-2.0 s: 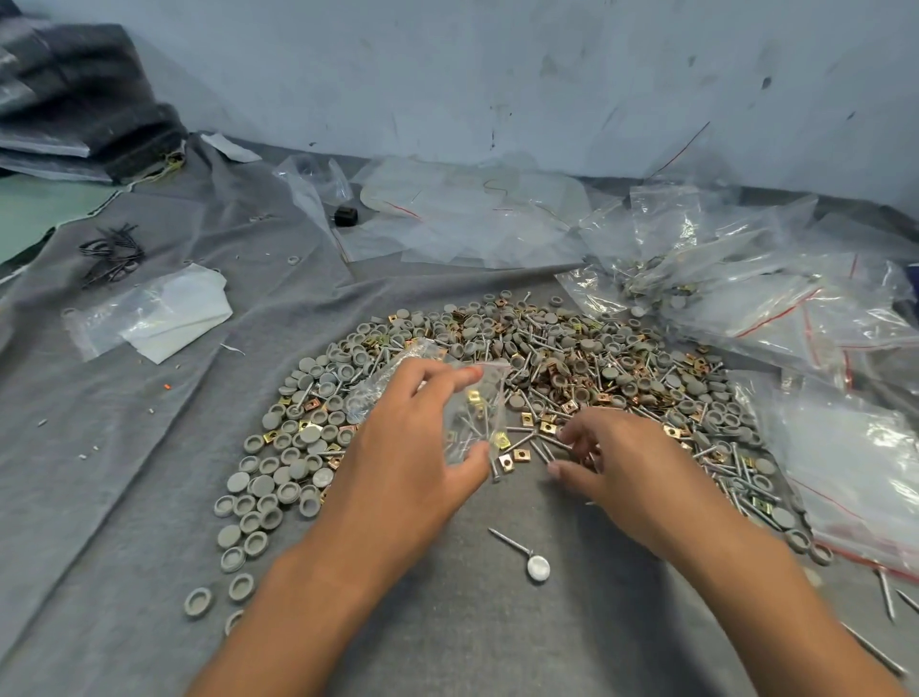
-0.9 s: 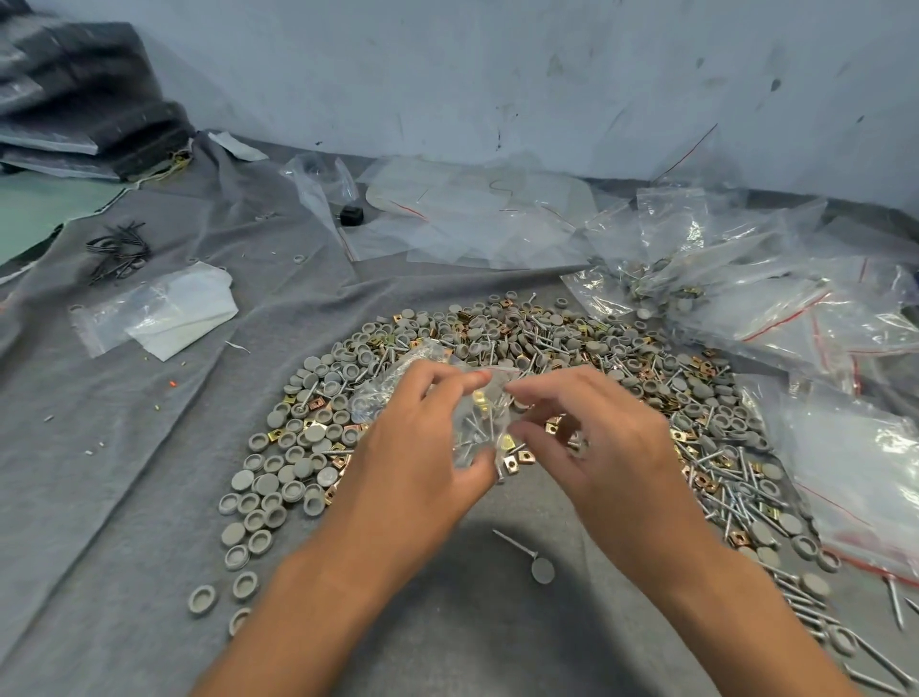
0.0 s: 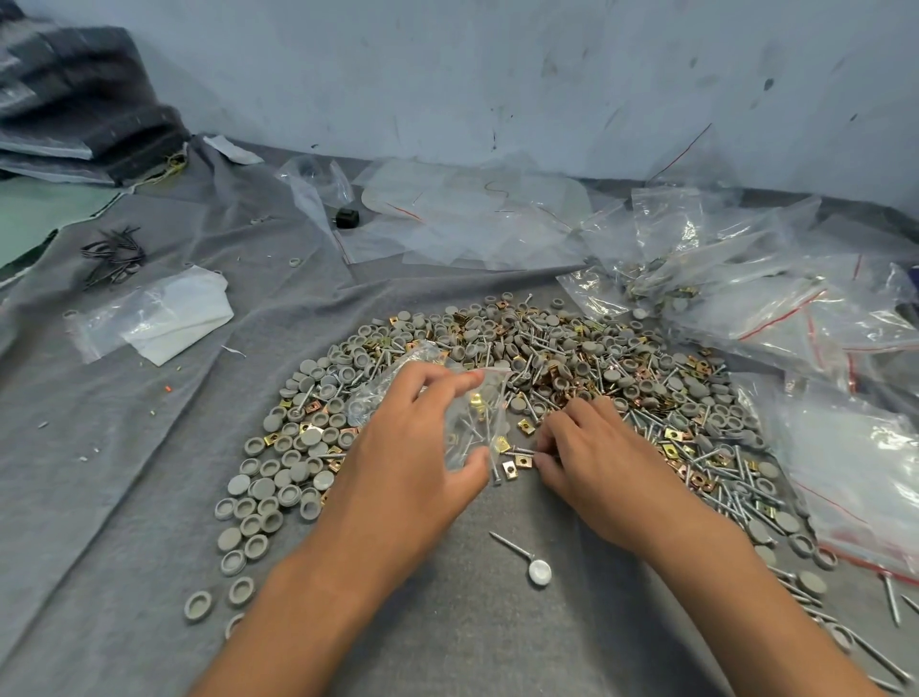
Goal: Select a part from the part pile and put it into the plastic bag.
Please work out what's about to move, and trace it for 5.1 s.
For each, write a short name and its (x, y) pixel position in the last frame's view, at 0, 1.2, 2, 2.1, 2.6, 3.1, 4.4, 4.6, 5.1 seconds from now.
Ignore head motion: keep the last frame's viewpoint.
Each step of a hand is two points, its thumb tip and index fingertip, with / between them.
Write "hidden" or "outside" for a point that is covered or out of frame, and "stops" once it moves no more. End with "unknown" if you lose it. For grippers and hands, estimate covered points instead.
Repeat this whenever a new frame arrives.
square brass clip nut: (523, 461) (527, 464) (497, 414) (473, 444) hidden hidden hidden hidden hidden
square brass clip nut: hidden hidden hidden hidden hidden (511, 427) (498, 408) (503, 411) hidden
left hand: (498, 451)/(491, 366) (495, 447)/(488, 365) (496, 453)/(494, 368) (494, 452)/(492, 369) (492, 446)/(489, 366) (490, 449)/(488, 366) (507, 413)/(495, 408) (504, 413)/(497, 406) (483, 430)/(491, 374)
right hand: (530, 442)/(536, 436) (516, 467)/(518, 442) (502, 424)/(505, 411) (497, 422)/(506, 403) (533, 397)/(540, 383) (511, 426)/(507, 429) (507, 436)/(489, 397) (503, 430)/(490, 403) (533, 404)/(540, 391)

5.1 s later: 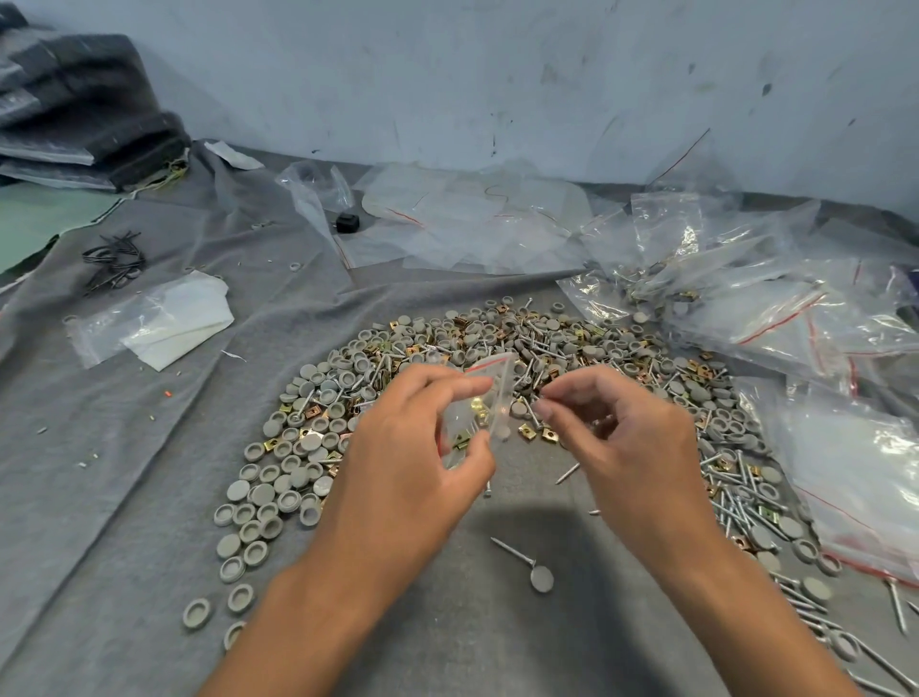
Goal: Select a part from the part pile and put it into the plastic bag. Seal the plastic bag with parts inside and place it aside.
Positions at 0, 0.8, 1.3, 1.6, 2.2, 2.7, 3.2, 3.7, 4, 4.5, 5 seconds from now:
clear zip bag with red seal: (468, 407) (473, 411) (473, 413) (474, 419) (477, 416) (513, 412) (501, 419) (517, 468) (516, 477) (532, 449) (538, 449)
square brass clip nut: hidden hidden (555, 435) (523, 405) hidden hidden hidden hidden hidden hidden hidden
left hand: (484, 436)/(491, 379) (488, 448)/(491, 384) (488, 451)/(493, 387) (492, 455)/(497, 386) (529, 467)/(507, 384) (479, 403)/(487, 395) (484, 391)/(463, 358) (502, 398)/(448, 347) (509, 400)/(454, 346) (493, 387)/(435, 339) (510, 407)/(448, 343)
right hand: (534, 410)/(540, 397) (556, 432)/(541, 413) (554, 433)/(542, 425) (523, 418)/(525, 398) (550, 404)/(521, 386) (573, 384)/(564, 380) (584, 386)/(618, 357) (590, 388)/(628, 357) (558, 404)/(599, 337) (587, 388)/(631, 343) (574, 394)/(617, 346)

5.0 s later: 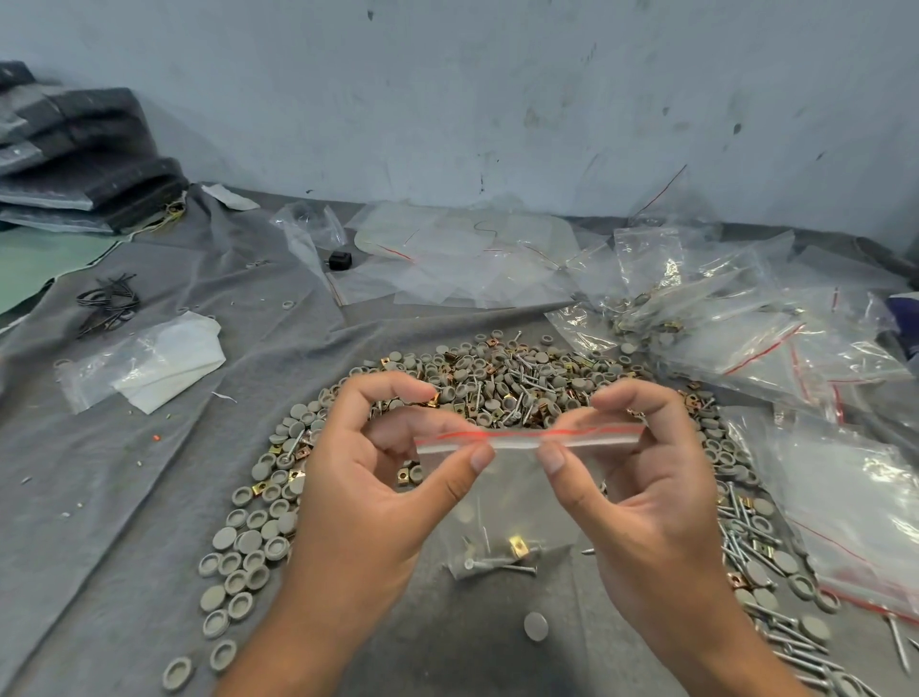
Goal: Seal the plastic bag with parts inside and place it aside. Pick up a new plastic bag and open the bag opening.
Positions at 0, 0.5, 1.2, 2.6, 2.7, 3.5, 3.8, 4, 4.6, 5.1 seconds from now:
clear zip bag with red seal: (517, 500) (515, 505) (523, 498) (512, 484) (523, 428) (688, 294) stops
clear zip bag with red seal: (849, 512) (849, 512) (849, 512) (849, 512) (849, 512) (849, 512) (888, 524) (898, 516) (528, 524) (480, 460)
left hand: (492, 454)/(431, 390) (499, 456)/(443, 406) (491, 462)/(420, 419) (463, 432)/(415, 401) (416, 402)/(386, 376) (414, 403)/(404, 371) (425, 409)/(412, 379) (434, 414)/(424, 383) (473, 452)/(479, 447) (418, 420)/(419, 423)
right hand: (553, 441)/(594, 391) (531, 450)/(587, 394) (539, 459)/(594, 392) (535, 448)/(531, 408) (544, 347)/(542, 310) (794, 506)/(818, 480) (881, 525)/(859, 508) (903, 467)/(898, 447) (611, 447)/(581, 411) (556, 470)/(531, 468)

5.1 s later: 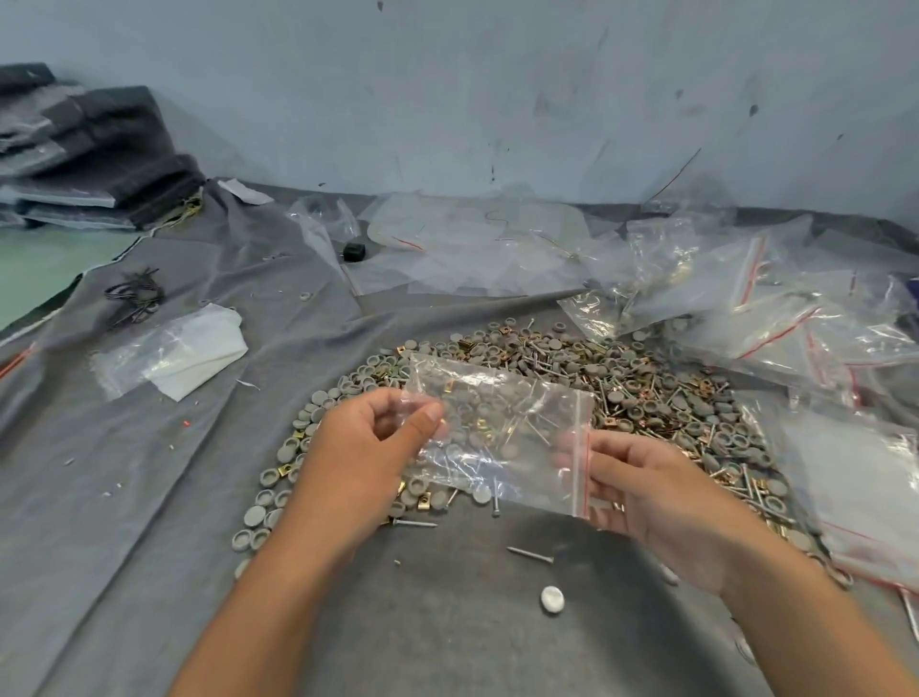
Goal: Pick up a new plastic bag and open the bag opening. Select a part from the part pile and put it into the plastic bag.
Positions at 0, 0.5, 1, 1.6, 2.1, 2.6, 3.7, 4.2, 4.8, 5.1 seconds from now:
clear zip bag with red seal: (500, 435) (475, 439) (487, 425) (460, 435) (404, 388) (415, 421) (428, 445) (377, 416) (390, 447) (413, 463)
grey plastic cap: hidden hidden hidden hidden (461, 492) (453, 433) hidden hidden hidden hidden
left hand: (436, 404)/(437, 407) (423, 398)/(381, 372) (531, 473)/(518, 461) (415, 406)/(410, 401) (375, 397)/(412, 416) (448, 457)/(434, 415) (467, 465)/(464, 420) (386, 423)/(390, 381) (420, 459)/(414, 414) (457, 482)/(449, 453)
right hand: (570, 452)/(546, 450) (556, 438)/(533, 439) (525, 446)/(505, 451) (490, 467)/(502, 502) (460, 492)/(448, 464) (463, 431)/(458, 427) (474, 433)/(475, 426) (434, 517)/(410, 474) (449, 472)/(449, 465) (434, 479)/(434, 462)

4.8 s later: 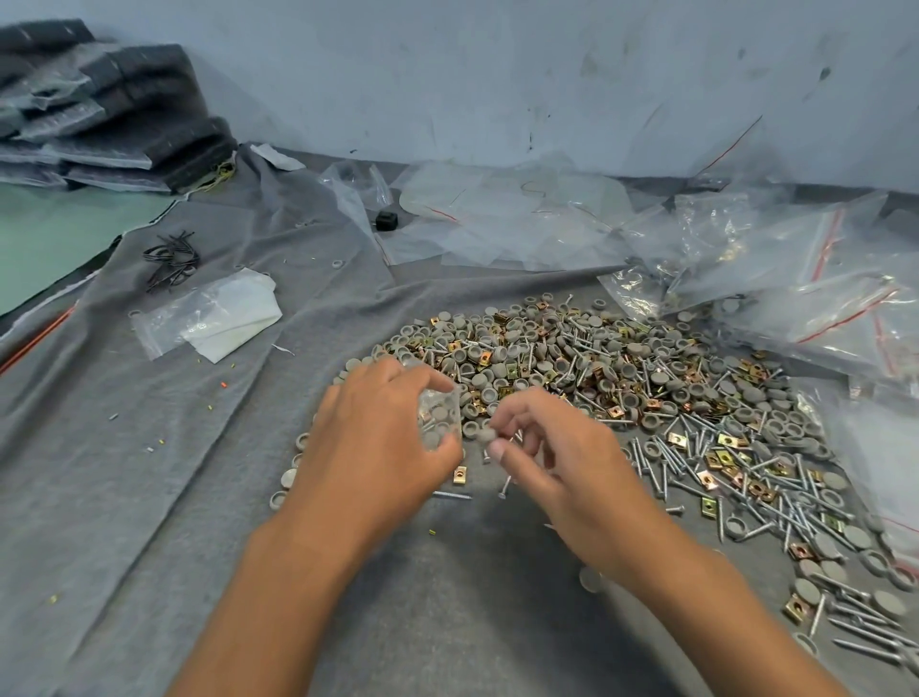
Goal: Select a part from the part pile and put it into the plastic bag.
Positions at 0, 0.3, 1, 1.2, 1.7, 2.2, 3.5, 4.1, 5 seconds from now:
clear zip bag with red seal: (437, 412) (467, 427) (448, 401) (450, 402) (470, 411) (491, 416) (493, 420) (483, 413) (496, 424)
grey plastic cap: hidden hidden hidden (522, 445) (533, 394) (488, 426) hidden hidden hidden
left hand: (461, 428)/(455, 382) (502, 452)/(493, 422) (476, 425)/(469, 375) (478, 425)/(471, 378) (498, 441)/(495, 396) (515, 456)/(513, 410) (519, 443)/(517, 404) (511, 433)/(503, 387) (521, 441)/(512, 395)
right hand: (491, 442)/(492, 435) (478, 448)/(477, 431) (503, 456)/(491, 439) (518, 446)/(516, 440) (528, 407)/(539, 383) (491, 439)/(502, 411) (511, 426)/(510, 408) (576, 485)/(585, 476) (519, 437)/(517, 402)

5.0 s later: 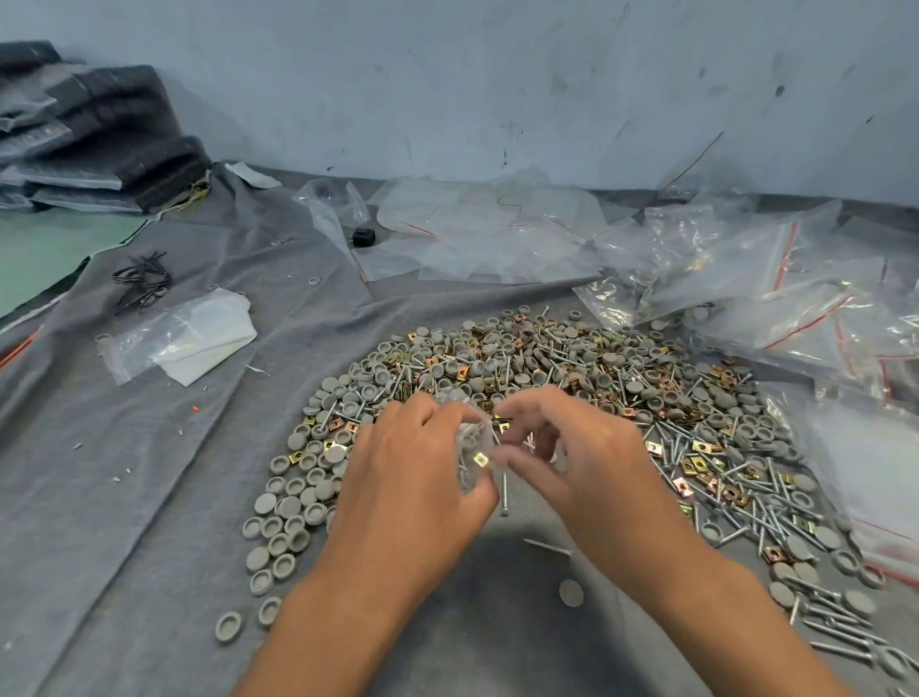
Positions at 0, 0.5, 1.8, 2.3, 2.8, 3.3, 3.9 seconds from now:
right hand: (494, 454)/(491, 418) (527, 442)/(530, 436) (485, 458)/(482, 423) (631, 500)/(636, 480) (675, 505)/(675, 492) (662, 484)/(666, 480) (653, 443)/(646, 432)

